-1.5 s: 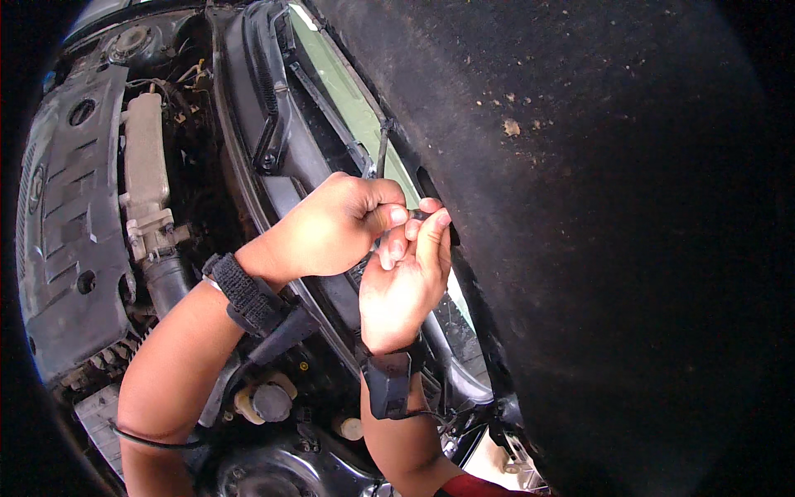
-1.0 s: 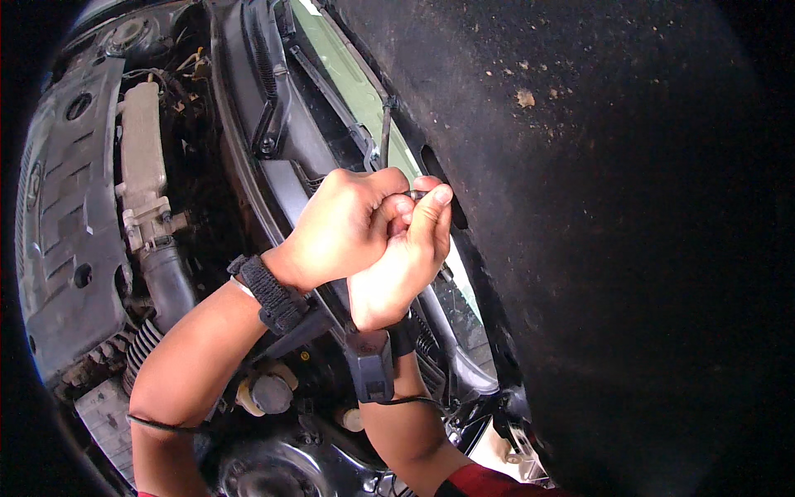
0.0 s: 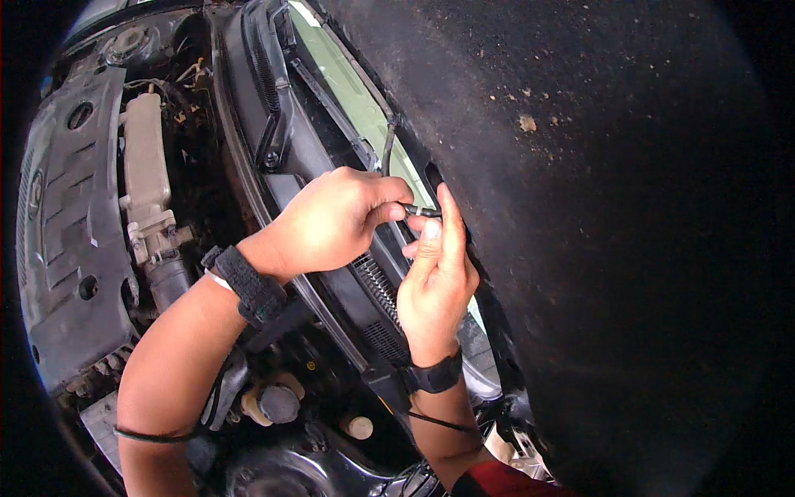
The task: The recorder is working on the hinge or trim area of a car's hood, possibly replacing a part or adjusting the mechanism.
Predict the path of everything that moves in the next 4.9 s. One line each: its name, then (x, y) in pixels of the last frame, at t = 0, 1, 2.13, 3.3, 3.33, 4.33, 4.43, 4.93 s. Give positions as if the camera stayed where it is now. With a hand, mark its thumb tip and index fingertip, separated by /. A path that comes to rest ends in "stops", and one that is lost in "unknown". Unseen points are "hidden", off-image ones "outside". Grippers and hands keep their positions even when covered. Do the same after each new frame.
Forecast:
left hand: (397, 215)/(405, 202) (378, 214)/(390, 197) (404, 216)/(406, 214) (398, 226)/(405, 208) (398, 225)/(405, 207) (400, 212)/(406, 197) (398, 210)/(405, 197) (398, 222)/(407, 207)
right hand: (429, 224)/(443, 194) (461, 215)/(445, 191) (457, 214)/(451, 214) (457, 234)/(435, 217) (457, 229)/(435, 213) (448, 203)/(416, 215) (449, 203)/(417, 214) (439, 203)/(415, 221)

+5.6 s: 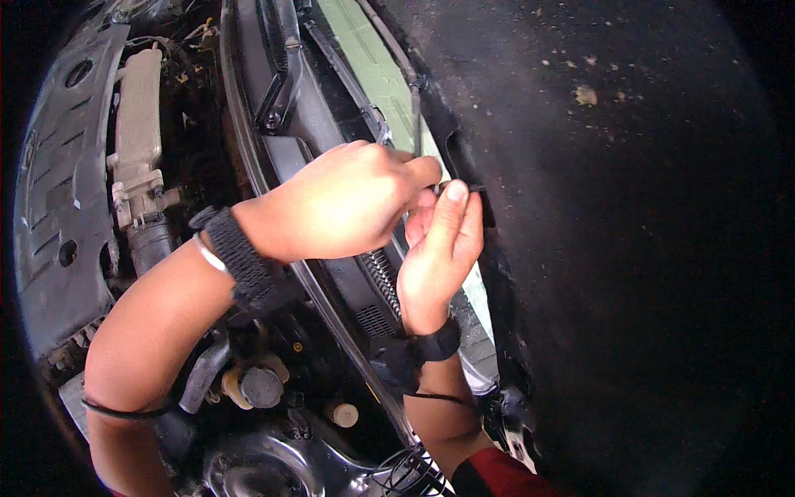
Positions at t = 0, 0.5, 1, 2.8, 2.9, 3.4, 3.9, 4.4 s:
thin black rubber washer hose: (446, 186) (469, 193) (451, 181) (450, 201) (451, 200) (440, 190) (429, 180) (399, 178)
left hand: (416, 203)/(426, 189) (433, 180)/(430, 178) (444, 158)/(423, 193) (426, 197)/(429, 193) (424, 198)/(429, 194) (430, 183)/(432, 180) (322, 199)/(285, 163) unknown
right hand: (460, 186)/(429, 205) (484, 204)/(460, 171) (472, 186)/(444, 167) (473, 200)/(447, 182) (473, 200)/(446, 183) (467, 185)/(434, 171) (407, 181)/(375, 193) (411, 185)/(388, 195)

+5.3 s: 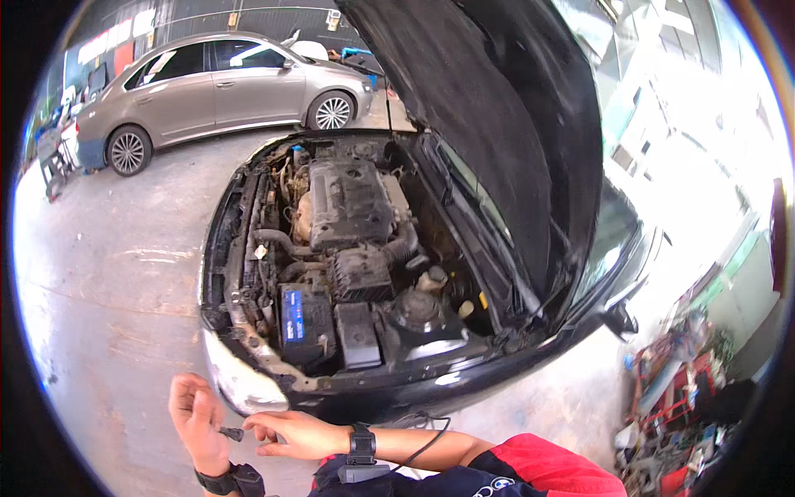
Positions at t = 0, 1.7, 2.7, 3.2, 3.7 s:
left hand: (198, 388)/(201, 387) (188, 385)/(189, 389) (194, 370)/(195, 374) (186, 384)/(187, 388) (178, 385)/(178, 391)
right hand: (264, 448)/(250, 423) (483, 192)/(481, 193) (488, 198)/(487, 208) (482, 202)/(490, 205) (475, 204)/(493, 201)

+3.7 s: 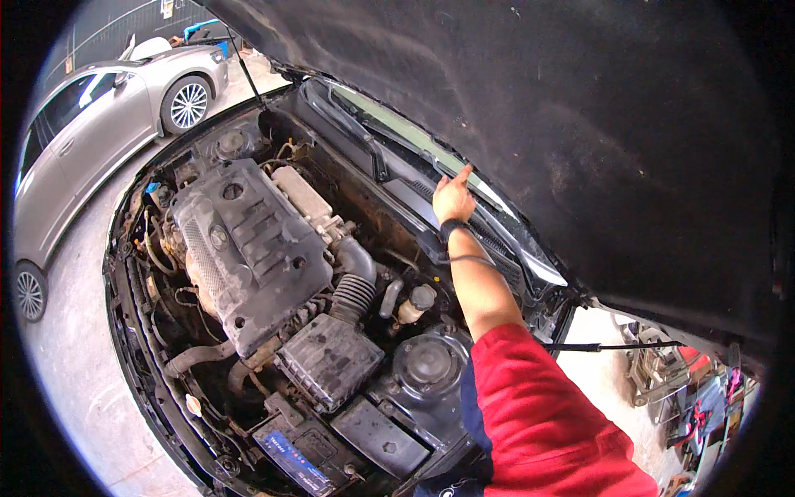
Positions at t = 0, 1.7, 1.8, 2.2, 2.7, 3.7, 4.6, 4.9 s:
small black washer nozzle with white connector: hidden hidden hidden hidden hidden hidden (56, 163) (98, 114)
right hand: (447, 176)/(473, 164) (470, 187)/(477, 162) (462, 198)/(470, 192) (408, 386)/(406, 344) unknown

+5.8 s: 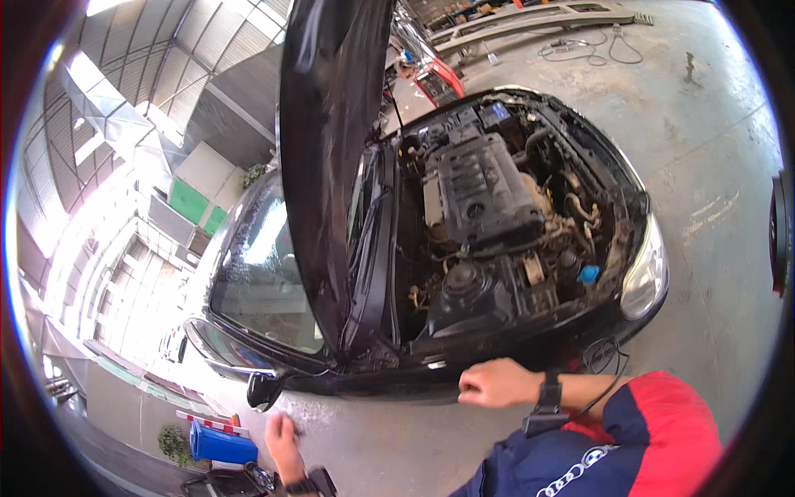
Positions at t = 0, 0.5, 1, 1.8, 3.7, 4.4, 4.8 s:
small black washer nozzle with white connector: (296, 431) (282, 311) (310, 255) (337, 210) stops
black car hood: (329, 130) (329, 130) (414, 214) (427, 236) (440, 234) (429, 229) (436, 230)
left hand: (288, 418)/(288, 414) (281, 317)/(282, 312) (309, 258)/(311, 255) (336, 212)/(336, 208) stops
right hand: (464, 399)/(470, 389) (430, 375)/(441, 370) (436, 323)/(442, 321) (349, 212)/(351, 208) stops

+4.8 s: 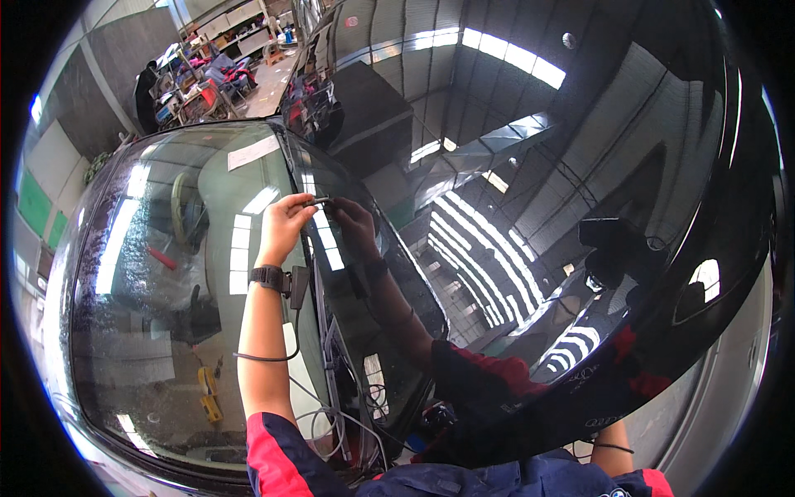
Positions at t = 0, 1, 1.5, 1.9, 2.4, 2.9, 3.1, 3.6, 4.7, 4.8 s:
black car hood: (528, 230) (535, 225) (538, 225) (534, 226) (529, 223) (521, 163) stops

